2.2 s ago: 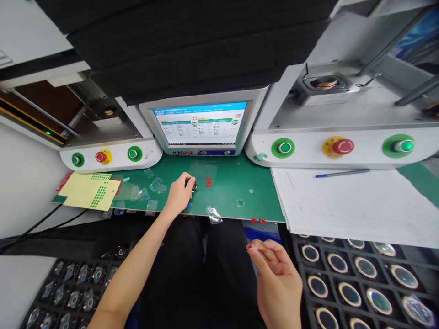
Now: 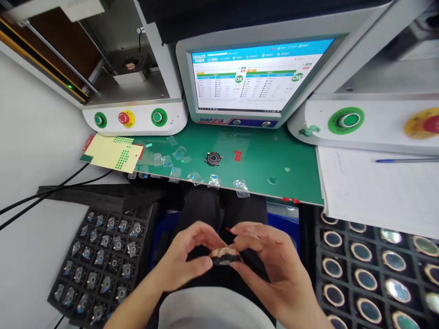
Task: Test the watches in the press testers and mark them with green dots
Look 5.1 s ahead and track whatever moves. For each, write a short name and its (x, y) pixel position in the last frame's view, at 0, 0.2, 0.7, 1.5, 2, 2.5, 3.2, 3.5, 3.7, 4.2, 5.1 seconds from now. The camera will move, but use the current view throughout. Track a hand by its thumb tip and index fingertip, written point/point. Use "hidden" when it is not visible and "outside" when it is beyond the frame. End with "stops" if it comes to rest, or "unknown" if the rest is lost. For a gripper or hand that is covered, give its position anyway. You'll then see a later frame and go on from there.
rose-gold watch case with black back: (225, 256) (228, 280) (231, 249) (239, 253) (239, 251) (221, 230) (225, 237) (232, 243) (234, 250) (246, 264) (247, 257)
small red sticker: (228, 229) (230, 232) (235, 240) (245, 255) (242, 255) (217, 218) (233, 231) (239, 237) (241, 244) (244, 242) (250, 236)
left hand: (222, 266)/(220, 246) (217, 290)/(226, 262) (232, 272)/(232, 228) (240, 261)/(244, 239) (237, 261)/(245, 231) (212, 222)/(233, 224) (239, 225)/(240, 241) (242, 236)/(245, 252) (242, 249)/(251, 257) (249, 273)/(266, 262) (250, 235)/(264, 259)
right hand: (236, 260)/(246, 230) (240, 281)/(232, 256) (253, 253)/(267, 225) (249, 248)/(265, 230) (242, 250)/(249, 223) (263, 231)/(259, 222) (250, 240)/(257, 229) (252, 243)/(250, 232) (244, 244)/(244, 233) (251, 253)/(248, 237) (281, 281)/(296, 238)

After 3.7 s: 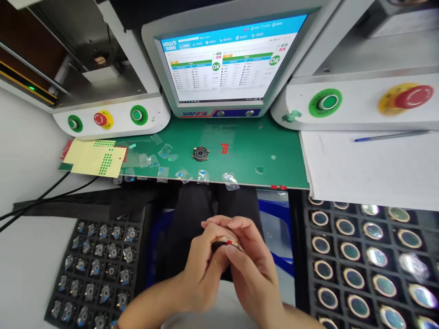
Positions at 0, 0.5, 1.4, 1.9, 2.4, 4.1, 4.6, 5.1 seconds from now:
rose-gold watch case with black back: (200, 154) (200, 154) (200, 154) (200, 154) (199, 152) (204, 140) stops
rose-gold watch case with black back: (225, 247) (237, 260) (236, 253) (272, 240) (321, 211) (227, 140) stops
rose-gold watch case with black back: (100, 60) (100, 60) (100, 60) hidden hidden hidden hidden (78, 89)
small red sticker: (228, 243) (231, 240) (235, 234) hidden hidden hidden hidden hidden
left hand: (229, 248)/(239, 254) (238, 271)/(253, 258) (235, 234)/(250, 257) (291, 207)/(308, 264) (216, 157)/(213, 148) (68, 40)/(78, 55) unknown
right hand: (230, 243)/(230, 231) (238, 252)/(233, 236) (267, 279)/(279, 232) (293, 261)/(369, 237) (347, 225)/outside (401, 7)/(393, 30) unknown

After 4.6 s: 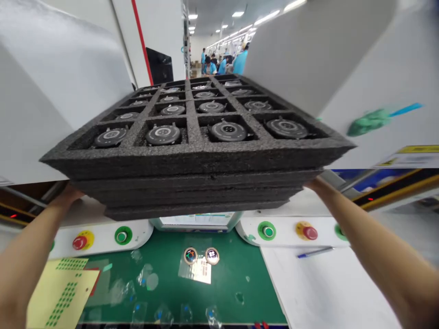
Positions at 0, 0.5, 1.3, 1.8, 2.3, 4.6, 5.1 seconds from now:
rose-gold watch case with black back: (212, 256) (212, 256) (211, 257) (211, 256) (214, 258) (299, 175) (292, 174)
rose-gold watch case with black back: hidden (87, 239) (150, 283) stops
rose-gold watch case with black back: hidden (327, 219) (255, 276) stops

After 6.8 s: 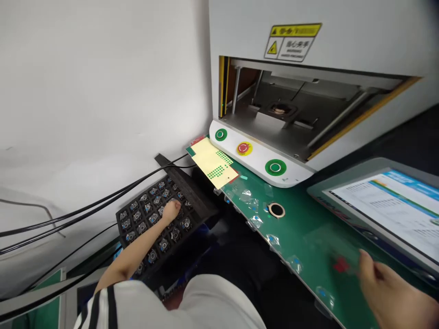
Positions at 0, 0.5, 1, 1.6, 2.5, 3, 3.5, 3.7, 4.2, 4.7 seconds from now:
clear protective film with blue dot: hidden hidden hidden (217, 227) (302, 235) (303, 225) stops
left hand: (186, 209)/(184, 205) (187, 203)/(184, 201) (188, 195)/(188, 195) (217, 228)/(210, 229) (195, 218)/(195, 218) (187, 192)/(183, 189) (182, 190)/(178, 188) (194, 208)/(192, 209) (394, 309)/(386, 299) outside

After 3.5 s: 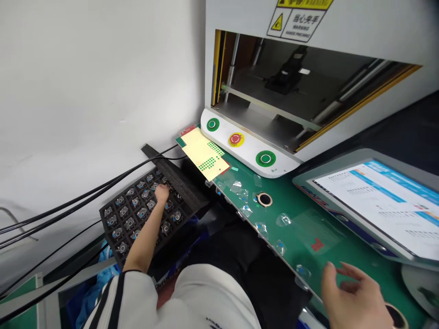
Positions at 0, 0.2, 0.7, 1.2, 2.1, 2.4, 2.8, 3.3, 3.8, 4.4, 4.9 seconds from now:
rose-gold watch case with black back: (394, 316) (394, 316) (394, 316) (411, 306) outside outside outside outside outside outside outside
left hand: (172, 183)/(168, 182) (185, 202)/(183, 203) (359, 280)/(353, 272) (369, 310)/(371, 308) outside outside outside outside outside outside outside
right hand: (330, 265)/(339, 271) (346, 280)/(353, 285) outside (417, 302)/(437, 308) unknown

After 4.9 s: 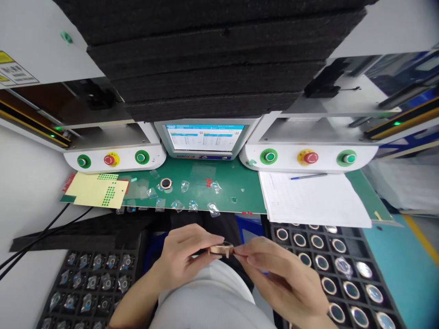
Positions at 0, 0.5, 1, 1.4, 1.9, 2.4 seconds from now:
rose-gold watch case with black back: (222, 249) (209, 228) (170, 205) (166, 208) (178, 213) (184, 216)
clear protective film with blue dot: (216, 186) (216, 186) (216, 186) (215, 188) (186, 217) (185, 219)
left hand: (217, 251)/(228, 241) (204, 233)/(212, 223) (168, 205)/(169, 202) (167, 204)/(168, 204) (182, 211)/(184, 211) (175, 208)/(192, 211)
right hand: (247, 259)/(245, 263) (226, 232)/(227, 230) (223, 191)/(233, 187) (216, 189)/(220, 179) (192, 216)/(199, 198) (191, 221)/(195, 203)

